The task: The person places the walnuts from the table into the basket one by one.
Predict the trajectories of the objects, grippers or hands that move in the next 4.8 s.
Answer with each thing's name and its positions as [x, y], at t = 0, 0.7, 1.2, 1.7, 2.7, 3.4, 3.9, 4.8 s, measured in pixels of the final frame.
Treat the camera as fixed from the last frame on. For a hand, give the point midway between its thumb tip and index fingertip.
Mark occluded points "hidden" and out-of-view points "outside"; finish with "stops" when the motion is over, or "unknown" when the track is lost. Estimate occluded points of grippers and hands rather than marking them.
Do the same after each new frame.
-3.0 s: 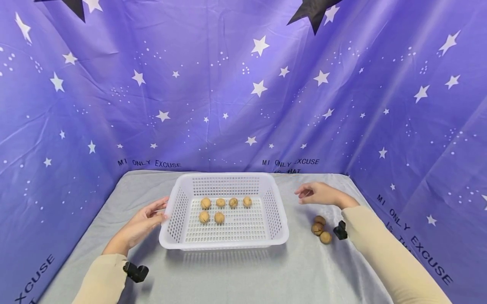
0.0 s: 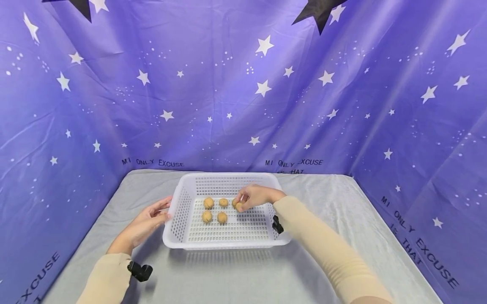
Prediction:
round brown walnut: [240, 207] [235, 219] stops
darker brown walnut: [321, 230] [321, 230] [321, 230] [321, 230] [321, 230] [321, 230] [317, 214] [278, 187]
right hand: [241, 209] [236, 219] [238, 213] [257, 200] [315, 219] [322, 232] [318, 214] [280, 187]

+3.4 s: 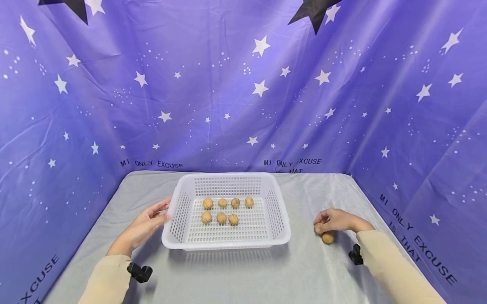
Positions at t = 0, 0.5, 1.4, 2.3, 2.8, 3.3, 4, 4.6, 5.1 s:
darker brown walnut: [319, 229] [315, 212] [276, 187] [245, 204] [247, 217] [248, 218] stops
right hand: [320, 230] [316, 213] [278, 186] [247, 205] [248, 218] [247, 215] [261, 195] [296, 200] [321, 215]

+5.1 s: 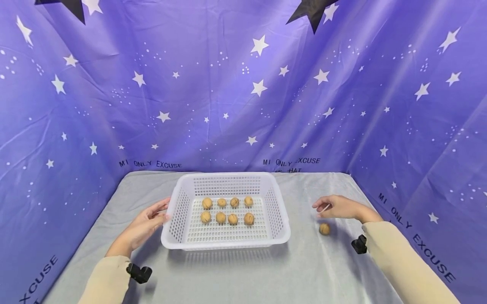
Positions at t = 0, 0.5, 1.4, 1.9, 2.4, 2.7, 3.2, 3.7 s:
round brown walnut: [324, 229] [324, 229] [302, 199] [272, 187] [236, 198] [219, 214] [209, 226] [208, 231]
right hand: [320, 214] [327, 231] [305, 199] [275, 189] [237, 201] [220, 216] [210, 230] [209, 235]

